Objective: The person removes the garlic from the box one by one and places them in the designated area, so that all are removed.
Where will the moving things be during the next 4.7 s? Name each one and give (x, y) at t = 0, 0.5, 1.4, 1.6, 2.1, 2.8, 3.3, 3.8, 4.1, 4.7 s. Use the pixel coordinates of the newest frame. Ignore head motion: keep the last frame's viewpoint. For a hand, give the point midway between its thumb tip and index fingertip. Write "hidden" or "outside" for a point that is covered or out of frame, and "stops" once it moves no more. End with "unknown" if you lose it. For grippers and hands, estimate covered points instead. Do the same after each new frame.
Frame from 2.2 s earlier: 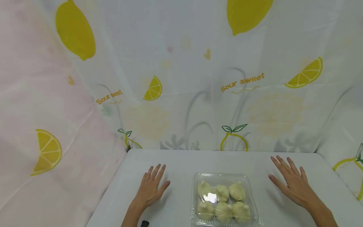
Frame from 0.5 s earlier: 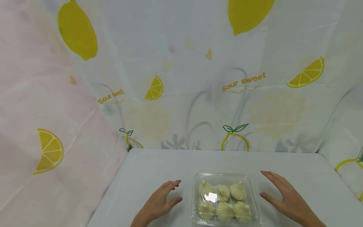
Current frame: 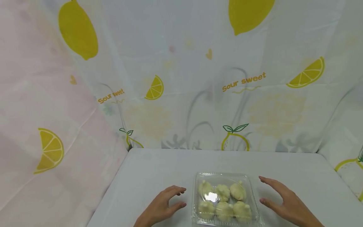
left hand: (183, 198) (184, 204) (186, 211) (187, 211) (187, 213) stops
right hand: (257, 188) (256, 194) (255, 205) stops

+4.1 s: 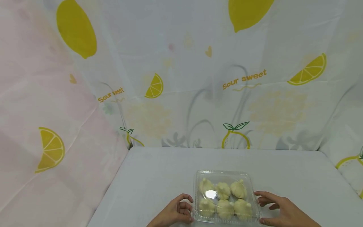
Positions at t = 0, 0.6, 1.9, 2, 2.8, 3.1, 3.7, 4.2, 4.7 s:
clear plastic hinged box lid: (226, 196) (226, 196) (225, 196) (226, 196) (225, 195) (226, 185) (225, 167) (224, 158) (223, 154)
left hand: (191, 211) (191, 211) (192, 205) (192, 204) (191, 195) (190, 184) (189, 168) (190, 160) (191, 158)

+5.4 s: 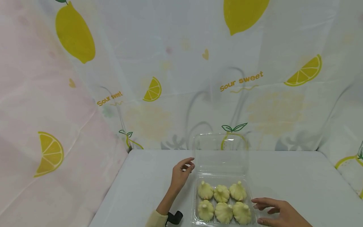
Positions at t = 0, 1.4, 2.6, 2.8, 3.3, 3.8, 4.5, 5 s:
clear plastic hinged box lid: (221, 153) (220, 157) (219, 162) stops
left hand: (191, 163) (192, 165) (192, 170) (191, 170) (190, 174) (193, 183) (198, 199) (202, 209)

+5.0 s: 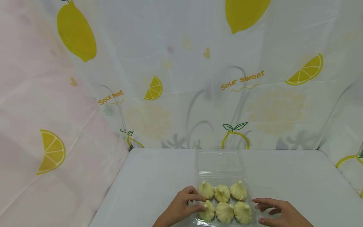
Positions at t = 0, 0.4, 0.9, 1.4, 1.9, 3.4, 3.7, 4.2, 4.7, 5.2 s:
pale garlic bulb: (207, 211) (207, 211) (206, 210) (205, 206) (197, 197) (183, 187) stops
left hand: (203, 207) (204, 210) (204, 206) (199, 199) (191, 191) (178, 182) (178, 182) (178, 182) (180, 182) (182, 185)

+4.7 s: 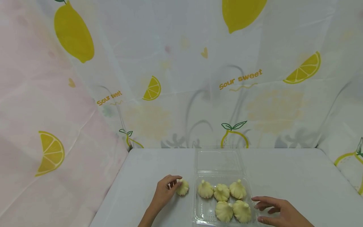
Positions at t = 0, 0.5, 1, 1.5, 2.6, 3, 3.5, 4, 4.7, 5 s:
left hand: (179, 182) (182, 184) (187, 187) (195, 190) (208, 195) (214, 198) (220, 200) (226, 205) (229, 210) (229, 211)

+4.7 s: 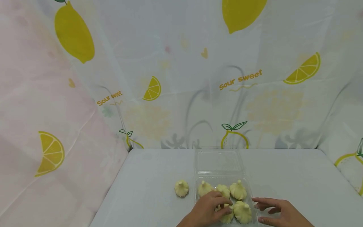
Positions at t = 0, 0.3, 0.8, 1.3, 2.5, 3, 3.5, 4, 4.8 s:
pale garlic bulb: (225, 213) (225, 213) (225, 214) (224, 213) (214, 198) (204, 190) (194, 183) (183, 178) (173, 177)
left hand: (230, 211) (229, 211) (228, 213) (226, 210) (209, 194) (198, 187) (188, 180) (177, 175) (167, 174)

